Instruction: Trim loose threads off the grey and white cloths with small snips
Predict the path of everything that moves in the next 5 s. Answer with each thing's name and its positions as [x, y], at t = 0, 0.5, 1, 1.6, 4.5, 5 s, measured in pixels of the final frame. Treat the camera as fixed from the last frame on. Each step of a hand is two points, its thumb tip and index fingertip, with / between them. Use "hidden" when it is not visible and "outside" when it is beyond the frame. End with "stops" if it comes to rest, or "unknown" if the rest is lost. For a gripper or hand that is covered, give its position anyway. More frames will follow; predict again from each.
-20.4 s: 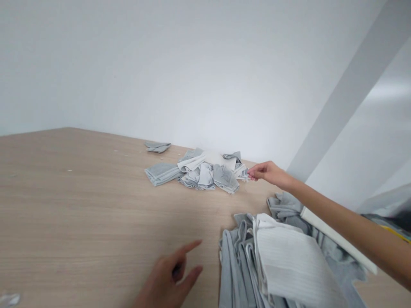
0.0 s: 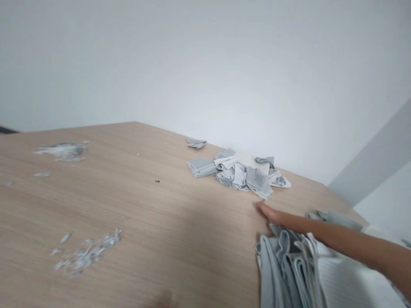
small purple thread snips: hidden hidden outside outside hidden [240, 236]

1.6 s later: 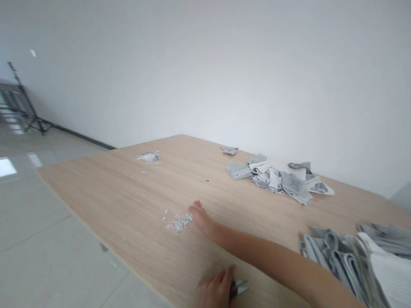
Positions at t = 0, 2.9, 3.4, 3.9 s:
small purple thread snips: [237, 288] hidden [285, 225] [280, 229]

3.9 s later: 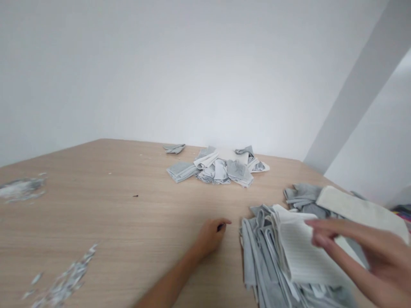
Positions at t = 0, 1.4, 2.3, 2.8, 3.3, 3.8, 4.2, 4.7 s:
small purple thread snips: [220, 228] [228, 230] [227, 230] [227, 232] [226, 234] [226, 235] [225, 234] [124, 226]
folded grey cloth: [239, 173] [235, 171] [288, 152] [309, 163] [346, 184] [329, 196] [331, 197] [203, 237]
left hand: [226, 225]/[230, 222] [226, 234]/[233, 228] [226, 232]/[233, 228] [226, 234]/[233, 229] [224, 236]/[233, 230] [224, 237]/[233, 230] [224, 237]/[233, 230] [125, 235]/[131, 222]

